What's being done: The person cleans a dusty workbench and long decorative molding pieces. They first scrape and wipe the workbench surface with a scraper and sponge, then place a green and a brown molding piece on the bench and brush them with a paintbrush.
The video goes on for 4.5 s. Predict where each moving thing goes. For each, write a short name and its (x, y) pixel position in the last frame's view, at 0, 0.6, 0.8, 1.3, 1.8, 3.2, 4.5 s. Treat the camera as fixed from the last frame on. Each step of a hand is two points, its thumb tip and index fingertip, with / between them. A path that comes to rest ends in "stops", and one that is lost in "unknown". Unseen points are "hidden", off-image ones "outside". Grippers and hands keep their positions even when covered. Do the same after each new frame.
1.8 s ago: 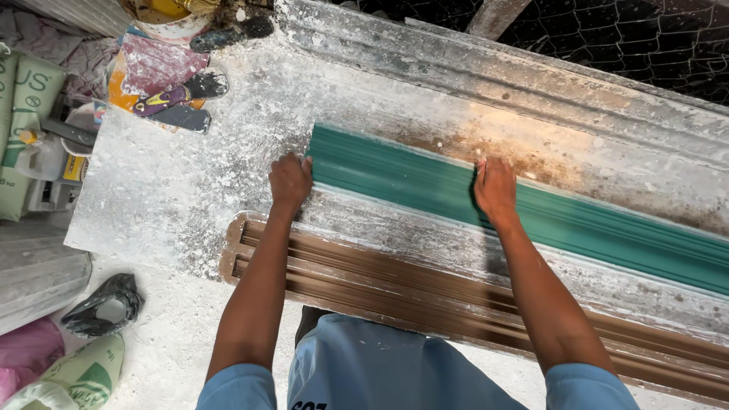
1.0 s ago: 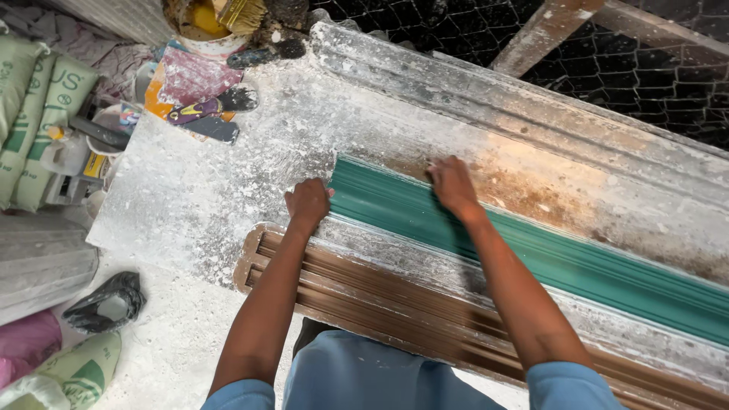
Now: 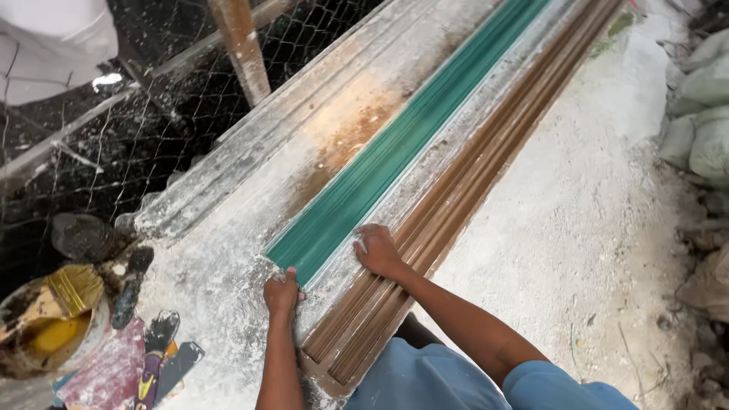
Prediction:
green molding piece: (404, 137) (431, 107) (394, 151) stops
paintbrush with yellow ferrule: (59, 298) (59, 298) (59, 298) (59, 298) (59, 298) outside outside
left hand: (292, 267)/(295, 282) (290, 265)/(290, 284) (277, 306)/(277, 312) (242, 381)/(237, 373) (76, 372)/(64, 368) outside outside
right hand: (356, 243)/(356, 231) (380, 230)/(376, 223) (386, 229)/(381, 221) (315, 276)/(310, 271) (261, 328)/(258, 300) (237, 342)/(238, 297) (236, 332)/(235, 290)

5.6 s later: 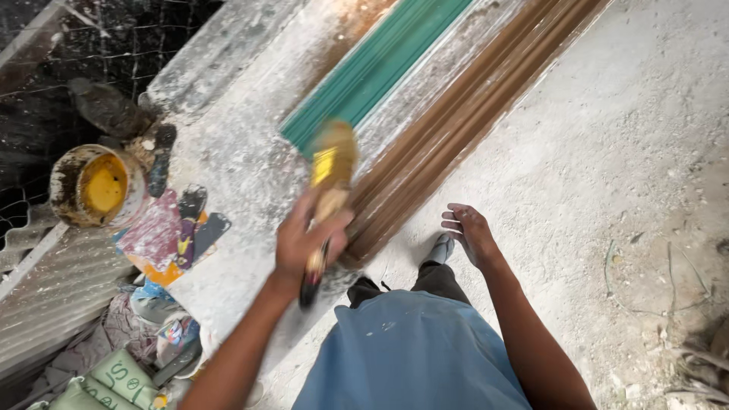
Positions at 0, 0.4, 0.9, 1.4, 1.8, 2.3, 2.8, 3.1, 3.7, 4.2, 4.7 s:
paintbrush with yellow ferrule: (328, 194) (489, 60) outside outside outside outside outside outside outside outside outside
left hand: (347, 211)/(349, 190) (512, 64)/(515, 54) outside outside outside outside outside outside outside outside outside
right hand: (461, 210)/(451, 208) (569, 172)/(548, 170) (652, 53)/(627, 57) outside outside outside outside outside outside outside outside

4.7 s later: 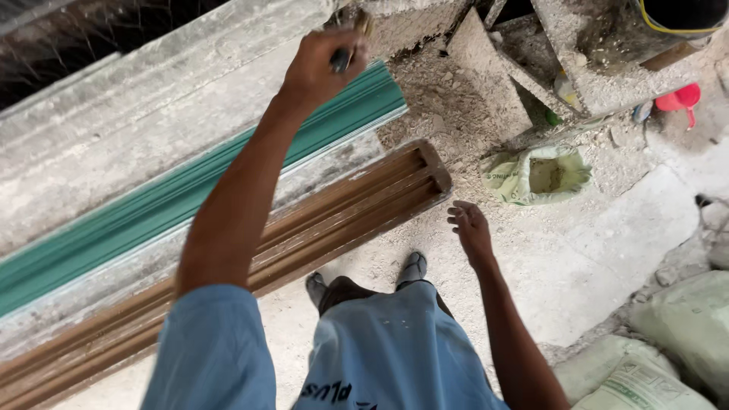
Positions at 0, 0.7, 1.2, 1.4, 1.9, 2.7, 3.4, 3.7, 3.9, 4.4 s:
paintbrush with yellow ferrule: (353, 40) (12, 196) outside outside outside outside outside outside outside outside
left hand: (385, 39)/(391, 23) (24, 223)/(19, 196) outside outside outside outside outside outside outside outside
right hand: (458, 213)/(455, 208) (200, 276)/(211, 261) (73, 332)/(87, 306) (19, 372)/(28, 344) outside outside outside outside outside outside

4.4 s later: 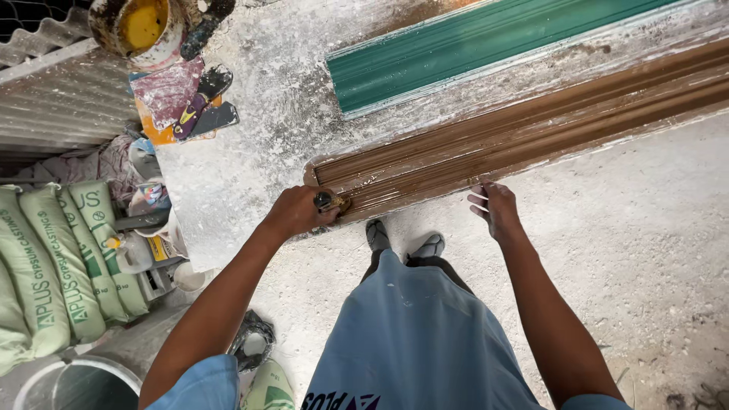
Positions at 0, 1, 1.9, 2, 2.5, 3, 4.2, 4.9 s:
paintbrush with yellow ferrule: (333, 204) (623, 99) outside outside outside outside outside outside
left hand: (334, 215)/(328, 202) (634, 115)/(622, 108) outside outside outside outside outside outside
right hand: (488, 182)/(481, 181) (643, 152)/(631, 146) outside outside outside outside outside outside

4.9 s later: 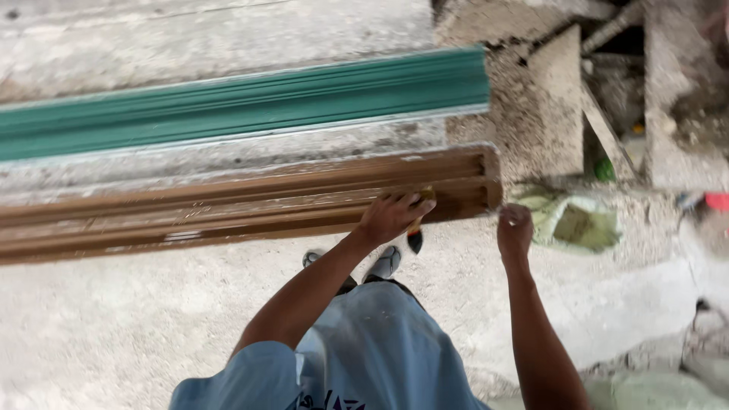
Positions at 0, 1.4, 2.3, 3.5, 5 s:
paintbrush with yellow ferrule: (419, 214) outside outside outside (44, 230)
left hand: (417, 215)/(432, 203) outside/(7, 242) outside outside (49, 234)/(48, 222)
right hand: (503, 206)/(506, 203) (30, 241)/(23, 216) outside outside (95, 300)/(104, 288)

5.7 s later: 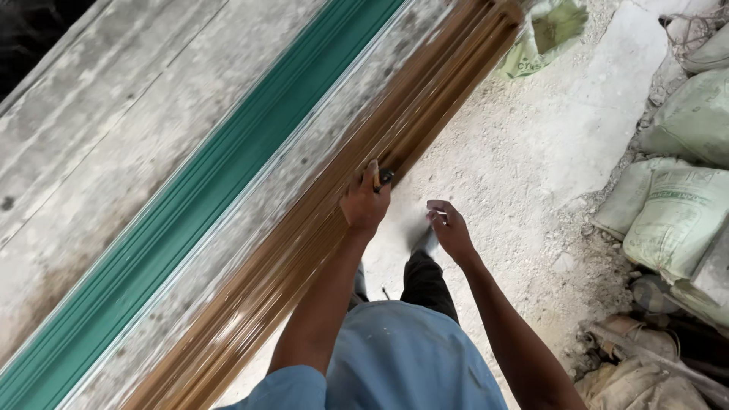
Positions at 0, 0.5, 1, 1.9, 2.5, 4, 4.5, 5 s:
paintbrush with yellow ferrule: (380, 177) (490, 43) outside (469, 1) (385, 107) outside outside outside
left hand: (386, 178)/(374, 162) (495, 43)/(486, 29) outside (478, 2)/outside (391, 115)/(384, 96) outside outside outside
right hand: (433, 216)/(430, 206) (509, 88)/(505, 84) (515, 66)/(505, 68) (508, 69)/(500, 67) (470, 126)/(473, 110) outside outside outside

